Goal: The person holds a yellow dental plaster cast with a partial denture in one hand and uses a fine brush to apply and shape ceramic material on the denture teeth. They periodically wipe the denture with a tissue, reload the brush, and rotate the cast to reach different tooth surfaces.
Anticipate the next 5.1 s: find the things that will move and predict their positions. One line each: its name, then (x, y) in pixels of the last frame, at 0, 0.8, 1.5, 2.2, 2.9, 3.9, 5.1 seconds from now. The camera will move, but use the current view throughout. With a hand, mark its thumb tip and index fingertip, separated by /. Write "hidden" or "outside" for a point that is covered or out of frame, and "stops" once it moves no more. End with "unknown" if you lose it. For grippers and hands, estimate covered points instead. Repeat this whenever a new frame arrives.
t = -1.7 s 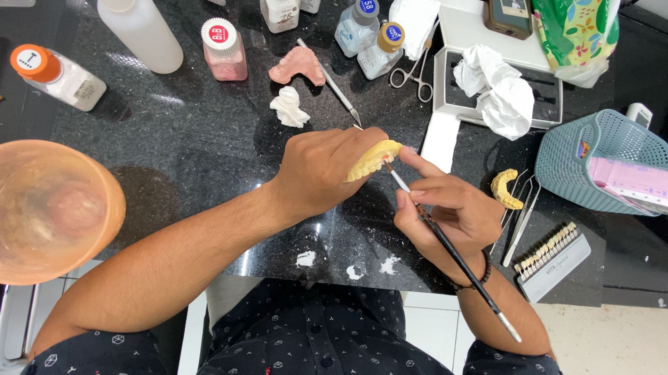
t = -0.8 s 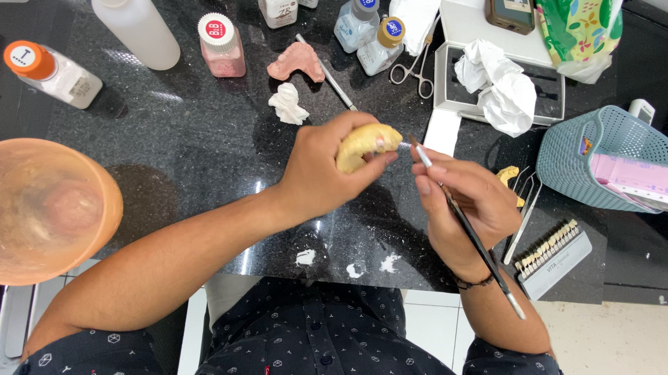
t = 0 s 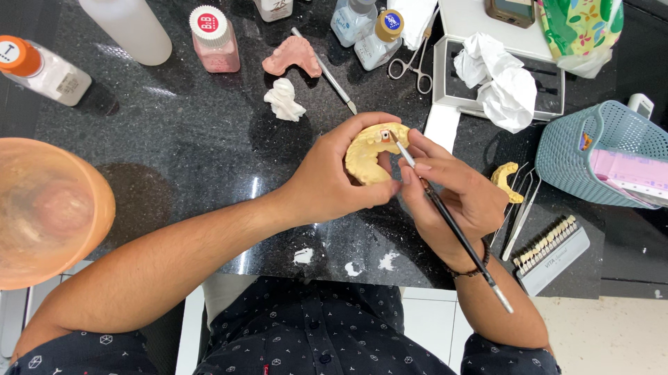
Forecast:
yellow dental plaster cast with partial denture: (371, 150) (349, 115) (371, 164) (371, 166) (379, 164) (340, 103) (335, 88)
fine black-handled brush: (450, 221) (547, 106) (439, 194) (436, 197) (481, 203) (570, 160) (558, 148)
large crumpled white tissue: (498, 82) (500, 64) (411, 133) (409, 137) (415, 148) (334, 62) (324, 50)
left hand: (398, 188)/(402, 123) (382, 159)/(368, 84) (379, 203)/(392, 147) (377, 205)/(387, 154) (381, 211)/(396, 155) (354, 131)/(337, 83) (350, 119)/(333, 63)
right hand: (403, 167)/(420, 164) (518, 101)/(530, 76) (406, 157)/(406, 138) (409, 168)/(400, 148) (438, 142)/(434, 119) (570, 110)/(498, 109) (482, 73)/(459, 94)

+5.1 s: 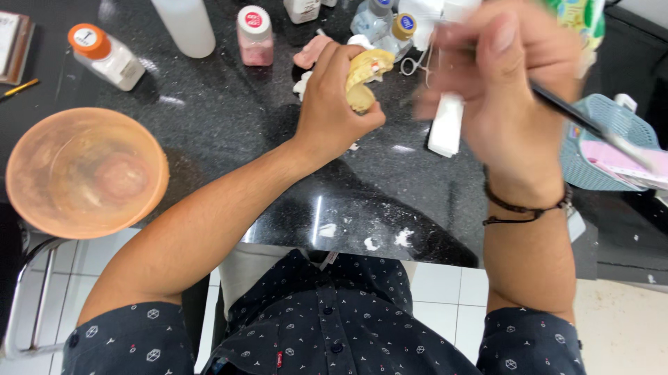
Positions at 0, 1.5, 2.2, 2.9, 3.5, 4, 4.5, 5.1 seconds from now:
yellow dental plaster cast with partial denture: (364, 77) (338, 44) (364, 76) (354, 60) (358, 62) (360, 61) (390, 100) (401, 120)
fine black-handled brush: (558, 104) (518, 164) (517, 151) (441, 158) (439, 159) (435, 159) (476, 171) (446, 192)
large crumpled white tissue: (359, 44) (352, 40) (385, 77) (343, 25) (348, 27) (351, 28) (379, 66) (388, 90)
left hand: (375, 106)/(365, 55) (368, 72)/(335, 21) (388, 117)/(375, 52) (360, 81)/(348, 47) (365, 83)/(353, 48) (368, 84)/(354, 48) (386, 115)/(388, 77) (396, 138)/(400, 98)
right hand: (500, 50)/(481, 67) (491, 142)/(491, 139) (461, 121)/(468, 120) (388, 149)/(397, 149) (385, 150)/(395, 151) (383, 151)/(392, 151) (450, 146)/(461, 137) (416, 158)/(435, 156)

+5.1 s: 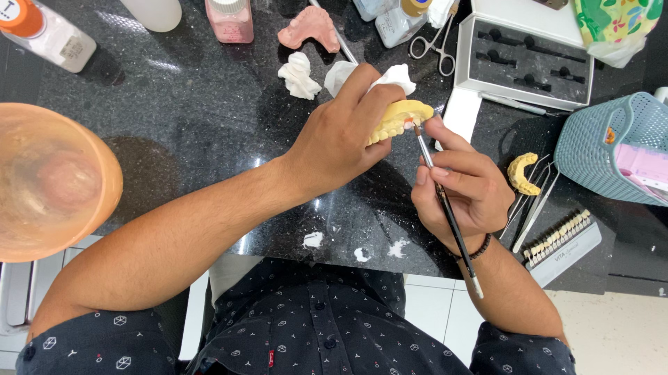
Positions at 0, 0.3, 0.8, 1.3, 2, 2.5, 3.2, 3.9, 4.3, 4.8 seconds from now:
fine black-handled brush: (448, 210) (446, 211) (445, 212) (449, 213) (447, 212) (441, 213) (481, 215) (467, 216) (467, 216) (478, 221)
left hand: (394, 138)/(399, 93) (391, 138)/(398, 94) (392, 136)/(398, 94) (394, 140)/(398, 93) (392, 140)/(399, 94) (391, 140)/(399, 93) (391, 141)/(400, 98) (387, 140)/(397, 98) (394, 134)/(398, 96) (390, 117)/(396, 93)
right hand: (415, 166)/(438, 167) (415, 164)/(437, 169) (410, 165)/(435, 169) (416, 166)/(439, 169) (413, 166)/(438, 169) (410, 166)/(429, 172) (434, 166)/(456, 165) (424, 162)/(442, 162) (421, 161)/(439, 161) (429, 163)/(447, 160)

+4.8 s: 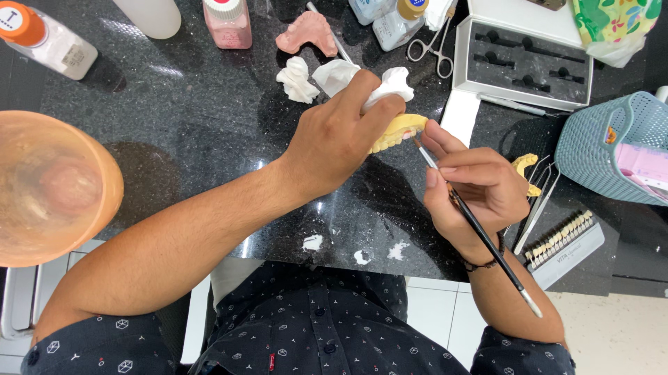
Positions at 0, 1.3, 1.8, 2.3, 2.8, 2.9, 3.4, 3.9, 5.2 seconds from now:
yellow dental plaster cast with partial denture: (399, 129) (389, 110) (380, 82) (368, 69) (356, 63) (359, 69) (384, 122) (379, 133) (317, 20)
fine black-handled brush: (476, 226) (488, 203) (94, 205) (221, 272) (481, 191) (510, 207) (527, 132) (461, 161) (516, 161)
large crumpled white tissue: (384, 85) (378, 73) (367, 44) (355, 32) (371, 68) (377, 73) (441, 92) (421, 119) hidden
left hand: (389, 122)/(395, 100) (380, 134)/(385, 86) (374, 111)/(374, 63) (373, 100)/(362, 47) (376, 99)/(357, 46) (384, 108)/(366, 50) (394, 178)/(403, 107) (376, 171)/(392, 119) (353, 55)/(315, 14)
right hand: (427, 169)/(445, 165) (445, 143)/(460, 142) (28, 231)/(29, 209) (163, 277)/(144, 247) (463, 166)/(457, 164) (485, 161)/(469, 164) (458, 102)/(487, 98) (430, 140)/(443, 140) (528, 118)/(463, 102)

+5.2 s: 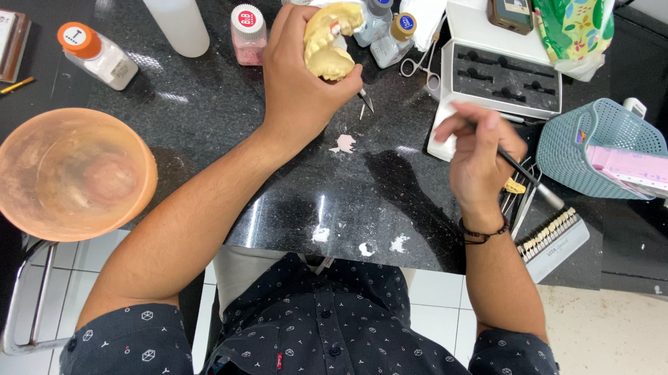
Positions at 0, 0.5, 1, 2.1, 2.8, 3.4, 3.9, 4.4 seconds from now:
yellow dental plaster cast with partial denture: (330, 39) (330, 41) (335, 47) (365, 80) (390, 122) stops
fine black-handled brush: (499, 151) (437, 153) (435, 152) (477, 167) (444, 189) (442, 189) (452, 197) (464, 198)
large crumpled white tissue: hidden hidden hidden (354, 45) (397, 102) (397, 101) (397, 100) (362, 97)
left hand: (358, 67)/(329, 34) (354, 67)/(327, 30) (356, 72)/(333, 33) (379, 113)/(362, 67) (393, 158)/(392, 108) (394, 158)/(393, 110) (393, 158)/(390, 107) (378, 144)/(385, 108)
right hand: (505, 113)/(451, 105) (395, 145)/(395, 148) (387, 149)/(391, 152) (446, 137)/(449, 130) (414, 153)/(426, 153) (411, 153)/(425, 151) (422, 158)/(436, 156) (423, 158)/(439, 153)

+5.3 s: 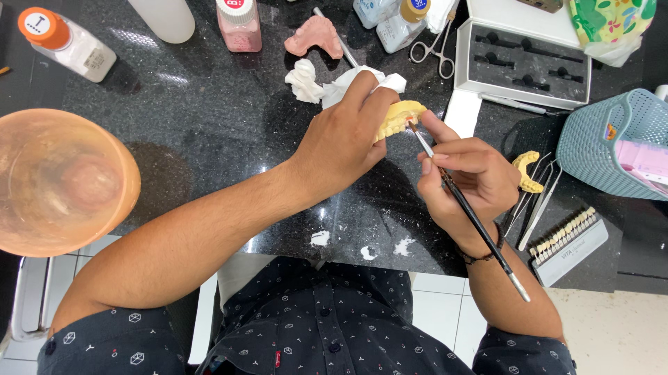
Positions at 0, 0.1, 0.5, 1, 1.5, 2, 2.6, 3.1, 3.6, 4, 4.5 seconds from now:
left hand: (383, 140)/(390, 102) (382, 139)/(390, 102) (381, 139)/(389, 100) (383, 140)/(389, 103) (383, 138)/(389, 102) (383, 139)/(389, 102) (381, 139)/(389, 102) (380, 133)/(388, 101) (382, 122)/(389, 99) stops

